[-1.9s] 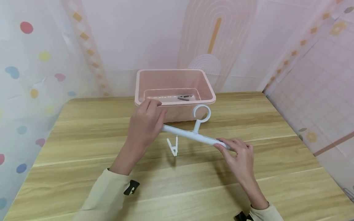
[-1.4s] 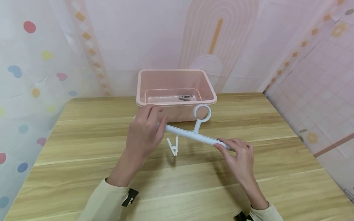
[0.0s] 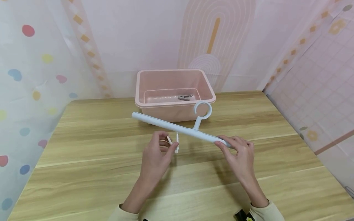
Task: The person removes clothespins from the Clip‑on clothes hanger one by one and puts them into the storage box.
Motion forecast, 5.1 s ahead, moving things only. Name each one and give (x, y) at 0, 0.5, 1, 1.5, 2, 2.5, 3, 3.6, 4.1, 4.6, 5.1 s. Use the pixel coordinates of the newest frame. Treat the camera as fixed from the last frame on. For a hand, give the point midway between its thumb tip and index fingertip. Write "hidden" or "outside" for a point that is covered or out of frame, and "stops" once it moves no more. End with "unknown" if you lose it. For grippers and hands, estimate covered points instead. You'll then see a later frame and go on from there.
white clothespin: (175, 144) (171, 145) (166, 138) (168, 137) (168, 140) (174, 143) (173, 142) (166, 130) (165, 119) (167, 108) (167, 100)
left hand: (165, 139) (164, 146) (160, 142) (158, 140) (164, 144) (170, 145) (171, 145) (159, 132) (157, 120) (157, 109) (158, 101)

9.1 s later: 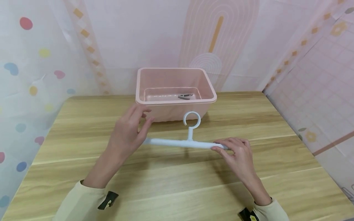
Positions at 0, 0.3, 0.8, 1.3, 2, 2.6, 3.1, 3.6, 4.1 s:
pale blue clothes hanger: (185, 143) (185, 143) (184, 145) (183, 145) (180, 149) (179, 149) (178, 147) (178, 149) (178, 150)
left hand: (144, 115) (145, 118) (143, 123) (142, 126) (140, 128) (139, 129) stops
right hand: (205, 146) (205, 146) (204, 146) (202, 146) (199, 149) stops

